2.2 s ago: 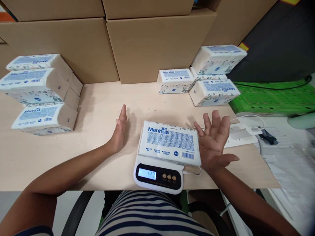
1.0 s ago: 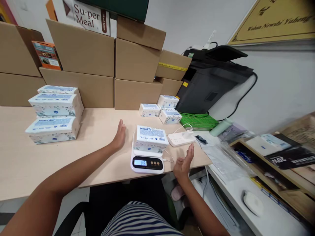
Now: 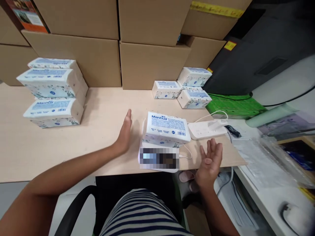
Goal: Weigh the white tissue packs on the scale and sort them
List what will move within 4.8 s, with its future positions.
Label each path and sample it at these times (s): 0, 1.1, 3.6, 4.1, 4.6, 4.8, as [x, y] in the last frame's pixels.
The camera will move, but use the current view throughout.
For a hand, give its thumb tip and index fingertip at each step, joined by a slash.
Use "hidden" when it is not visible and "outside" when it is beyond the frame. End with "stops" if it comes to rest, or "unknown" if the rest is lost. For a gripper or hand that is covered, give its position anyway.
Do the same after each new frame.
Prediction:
white Manhua tissue pack: [167, 129] [44, 104] [51, 99] stops
white Manhua tissue pack: [166, 90] [166, 90] [155, 88] [156, 85] [167, 123] [171, 119]
left hand: [125, 115]/[130, 106] outside/[12, 95] [141, 81]/[135, 80] [139, 71]/[151, 73] [146, 127]/[145, 114] [135, 120]/[137, 102]
right hand: [202, 158]/[219, 142] [62, 121]/[57, 89] [171, 74]/[162, 79] unknown

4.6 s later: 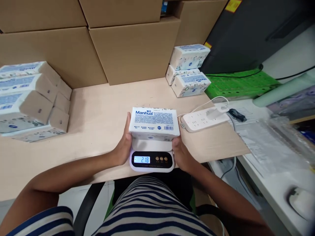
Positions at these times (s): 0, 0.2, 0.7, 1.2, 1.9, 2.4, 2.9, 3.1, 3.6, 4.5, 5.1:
white Manhua tissue pack: [154, 123] [157, 119] [157, 119] [157, 119] [157, 119] [157, 119] [157, 119] [157, 119] [157, 119] [39, 167] [30, 162]
left hand: [129, 132]/[132, 114] [116, 127]/[120, 102] [136, 121]/[140, 112] [137, 121]/[140, 115] [134, 118]/[139, 114] [133, 116]/[136, 107] [134, 116]/[139, 112] [134, 117]/[140, 113] [126, 112]/[130, 103] unknown
right hand: [174, 139]/[173, 114] [186, 143]/[199, 115] [201, 158]/[222, 138] [194, 162]/[206, 139] [191, 159]/[203, 138] [190, 160]/[200, 138] [189, 160]/[199, 138] [189, 159]/[198, 138] [193, 158]/[204, 138] [74, 213]/[92, 117] [54, 174]/[32, 165]

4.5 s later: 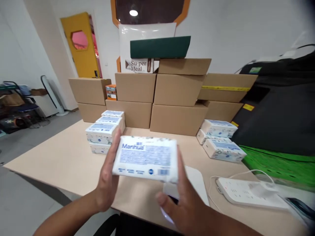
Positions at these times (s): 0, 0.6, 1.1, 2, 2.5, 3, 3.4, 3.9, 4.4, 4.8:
white Manhua tissue pack: [146, 158] [94, 161] [97, 152] stops
white Manhua tissue pack: [219, 128] [219, 128] [219, 128] [218, 119] [222, 117] [254, 102] [202, 170] [196, 172] stops
left hand: [104, 165]/[119, 132] [98, 172]/[100, 156] [133, 170]/[140, 159] [180, 132]/[178, 135] unknown
right hand: [153, 192]/[178, 144] [105, 178]/[99, 163] [167, 140]/[170, 129] [211, 112]/[230, 109] [228, 109]/[231, 109] [280, 91]/[247, 100] [212, 197]/[226, 173] [201, 202]/[218, 163] [200, 200]/[218, 164] [225, 204]/[231, 166]

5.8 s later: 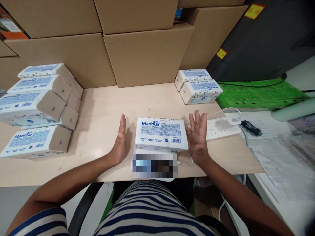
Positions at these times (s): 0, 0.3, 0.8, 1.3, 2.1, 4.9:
white Manhua tissue pack: [161, 135] [161, 135] [161, 135] [104, 143] [19, 155] [27, 134]
white Manhua tissue pack: [201, 91] [201, 91] [201, 91] [201, 91] [201, 91] [157, 129]
left hand: [119, 133]/[123, 115] [119, 133]/[123, 115] [114, 135]/[117, 112] unknown

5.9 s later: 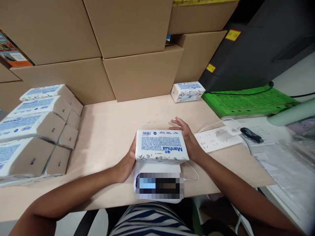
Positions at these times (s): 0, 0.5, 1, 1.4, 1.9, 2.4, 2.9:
left hand: [136, 146]/[142, 135] [137, 147]/[142, 139] [131, 139]/[137, 135] [129, 147]/[143, 130] [129, 148]/[143, 130] [126, 146]/[146, 131] unknown
right hand: [184, 130]/[173, 117] [189, 131]/[169, 121] [193, 130]/[170, 120] [194, 130]/[170, 120] [195, 127]/[171, 119] [193, 124]/[170, 118] [194, 123]/[171, 116]

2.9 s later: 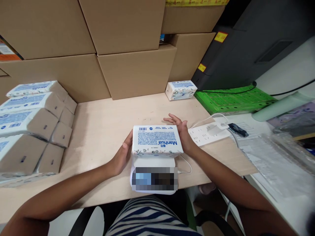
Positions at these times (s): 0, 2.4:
white Manhua tissue pack: [157, 141] outside
right hand: [187, 118]/[166, 113] outside/[110, 201]

